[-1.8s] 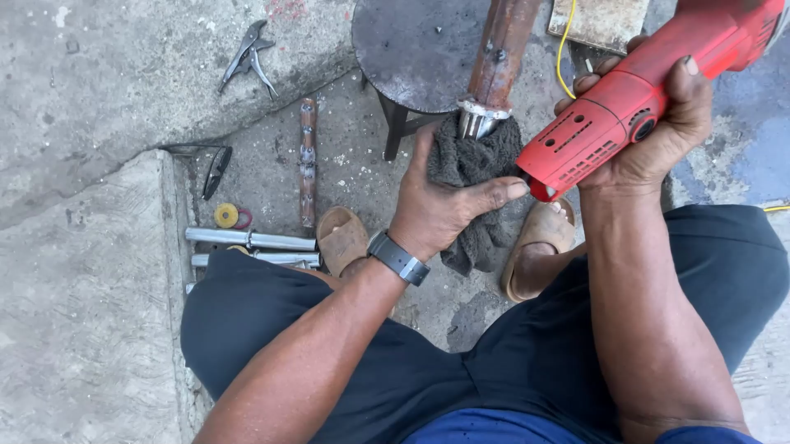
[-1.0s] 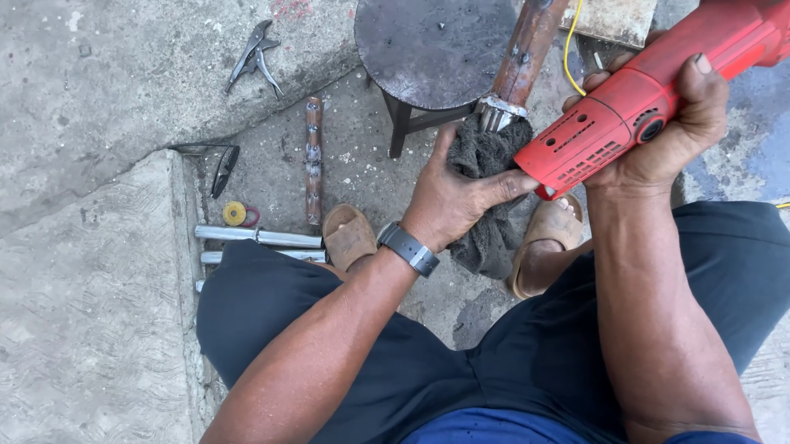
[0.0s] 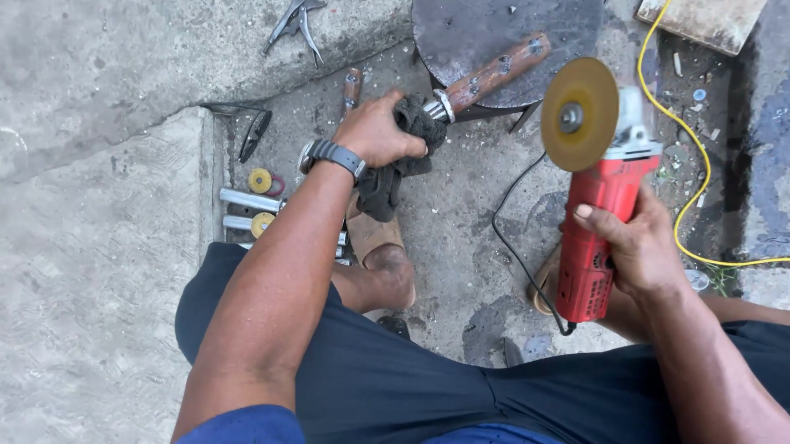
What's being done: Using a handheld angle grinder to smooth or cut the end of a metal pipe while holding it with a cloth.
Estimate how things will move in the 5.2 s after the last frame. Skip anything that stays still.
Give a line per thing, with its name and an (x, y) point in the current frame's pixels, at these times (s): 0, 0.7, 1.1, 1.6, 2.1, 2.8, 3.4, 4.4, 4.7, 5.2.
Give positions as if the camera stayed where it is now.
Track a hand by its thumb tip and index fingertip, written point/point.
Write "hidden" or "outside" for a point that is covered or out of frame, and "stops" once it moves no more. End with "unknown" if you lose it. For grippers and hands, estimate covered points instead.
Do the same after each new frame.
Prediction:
red angle grinder: (602, 197) (535, 207) (540, 204) (545, 195) (545, 190) (564, 201) (554, 205) (547, 191) (550, 189) (550, 179)
rusty metal pipe with chrome end: (459, 96) (466, 104) (468, 103) (469, 105) (466, 105) (463, 101) (479, 97) stops
dark gray cloth: (405, 142) (430, 125) (434, 121) (437, 124) (438, 123) (410, 156) (439, 112) stops
left hand: (427, 149)/(398, 90) (412, 151)/(416, 113) (416, 146)/(417, 110) (411, 143)/(422, 105) (406, 138)/(422, 106) (429, 163)/(402, 96) (423, 145)/(418, 102) (427, 141)/(422, 105) (407, 136)/(425, 102) (412, 138)/(424, 111)
right hand: (582, 210)/(602, 192) (516, 214)/(537, 206) (520, 211)/(539, 204) (525, 202)/(548, 197) (524, 201)/(543, 187) (546, 212)/(561, 197) (535, 211)/(546, 194) (518, 203)/(541, 190) (529, 199)/(544, 190) (528, 193)/(545, 184)

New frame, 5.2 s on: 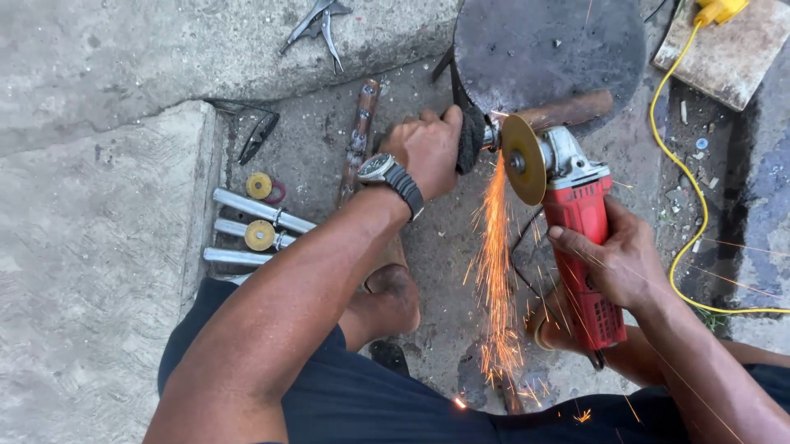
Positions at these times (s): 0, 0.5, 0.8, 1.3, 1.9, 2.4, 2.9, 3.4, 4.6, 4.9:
red angle grinder: (578, 220) (584, 243) (575, 235) (578, 223) (580, 212) (174, 277) (82, 363) (512, 221) (565, 228) (564, 231)
rusty metal pipe with chrome end: (509, 126) (507, 127) (509, 125) (507, 126) (511, 124) (199, 189) (297, 171) (404, 152) (500, 126) (500, 129)
dark gray cloth: (469, 138) (464, 137) (466, 136) (468, 136) (470, 141) (434, 154) (399, 166) (366, 177) (462, 136) (464, 137)
left hand: (434, 162)/(449, 135) (440, 166)/(444, 125) (441, 166)/(443, 126) (438, 163)/(447, 126) (433, 156)/(445, 132) (226, 264)/(224, 256) unknown
right hand: (555, 231)/(571, 223) (564, 251)/(576, 237) (555, 244)/(571, 236) (557, 233)/(575, 227) (552, 223)/(568, 208) (147, 342)/(154, 290) (87, 369)/(56, 338) (481, 245)/(504, 224) (536, 241)/(557, 226) (538, 245)/(555, 229)

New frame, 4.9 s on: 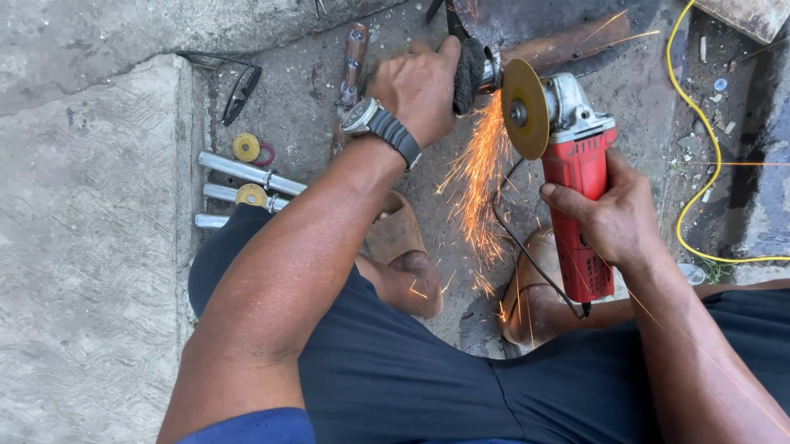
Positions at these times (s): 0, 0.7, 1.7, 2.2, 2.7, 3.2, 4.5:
red angle grinder: (576, 173) (586, 160) (575, 176) (586, 152) (639, 162) (755, 76) (618, 58)
rusty metal pipe with chrome end: (509, 63) (503, 69) (510, 63) (504, 67) (506, 61) (511, 65) (484, 61)
dark gray cloth: (468, 74) (472, 83) (465, 77) (471, 79) (453, 111) (467, 121) (473, 116)
left hand: (429, 103)/(444, 59) (428, 77)/(445, 61) (432, 102)/(447, 57) (425, 105)/(447, 70) (462, 127)/(441, 57) (480, 145)/(456, 99) (477, 145)/(448, 96)
right hand: (548, 188)/(567, 171) (553, 179)/(576, 160) (547, 190)/(569, 174) (553, 174)/(578, 157) (597, 181)/(643, 150) (698, 104)/(711, 69) (600, 99)/(658, 9)

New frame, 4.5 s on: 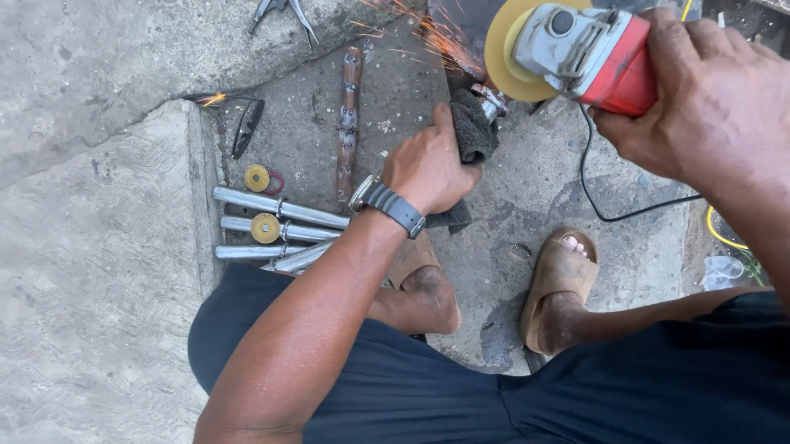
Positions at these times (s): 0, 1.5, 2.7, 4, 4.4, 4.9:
red angle grinder: (617, 64) (620, 52) (607, 51) (623, 35) (604, 58) (656, 14)
rusty metal pipe with chrome end: (476, 80) (490, 76) (487, 85) (485, 81) (479, 93) (495, 85)
dark gray cloth: (470, 136) (472, 157) (464, 154) (464, 160) (465, 159) (461, 145)
left hand: (477, 164)/(444, 116) (478, 163)/(473, 146) (474, 161)/(474, 150) (456, 160)/(466, 154) (461, 158)/(469, 156) (476, 159)/(450, 129)
right hand: (602, 107)/(656, 10) (601, 92)/outside (595, 84)/outside (596, 82)/outside (586, 94)/outside (634, 57)/outside

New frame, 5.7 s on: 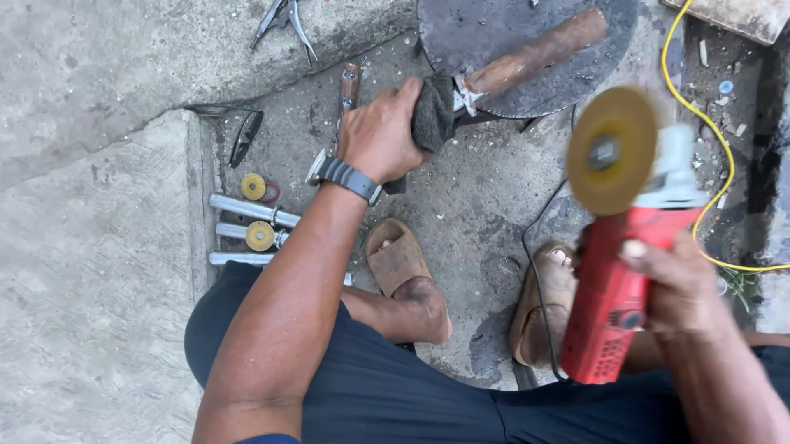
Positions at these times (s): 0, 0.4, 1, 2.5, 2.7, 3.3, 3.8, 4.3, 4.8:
red angle grinder: (630, 234) (562, 222) (558, 212) (559, 213) (565, 207) (576, 220) (568, 218) (565, 217) (565, 211)
rusty metal pipe with chrome end: (485, 85) (495, 92) (496, 90) (493, 92) (494, 93) (488, 102) (496, 94) stops
dark gray cloth: (432, 116) (446, 108) (450, 103) (449, 107) (451, 112) (443, 120) (455, 110) stops
left hand: (429, 152)/(417, 85) (394, 127)/(435, 76) (415, 125)/(438, 66) (401, 124)/(433, 88) (404, 125)/(436, 84) (413, 156)/(414, 98) (414, 104)/(428, 89) stops
right hand: (631, 251)/(603, 233) (557, 221)/(554, 217) (548, 209)/(548, 208) (549, 209)/(558, 210) (553, 205)/(554, 203) (568, 221)/(566, 220) (559, 218)/(557, 209) stops

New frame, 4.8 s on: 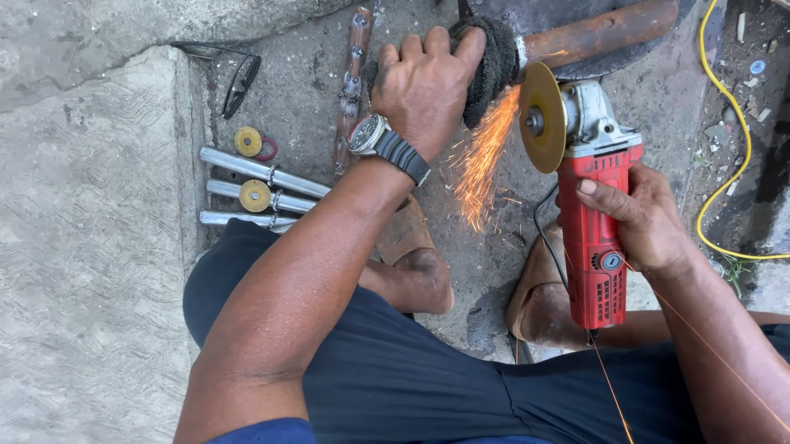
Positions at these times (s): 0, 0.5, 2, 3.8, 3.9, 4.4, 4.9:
red angle grinder: (594, 187) (592, 192) (709, 34) hidden (81, 250) (606, 47) (651, 85)
rusty metal pipe with chrome end: (539, 48) (540, 51) (526, 82) (46, 199) (107, 191) (429, 150) (482, 131)
dark gray cloth: (491, 67) (491, 69) (486, 175) hidden (163, 318) (414, 230) (450, 221)
left hand: (441, 58)/(467, 38) (448, 55)/(468, 39) (511, 174)/(509, 160) (207, 285)/(225, 258) (219, 278)/(235, 253) (424, 220)/(425, 214) (465, 199)/(472, 201)
right hand: (585, 189)/(584, 182) (583, 192)/(583, 185) (668, 85)/outside unknown

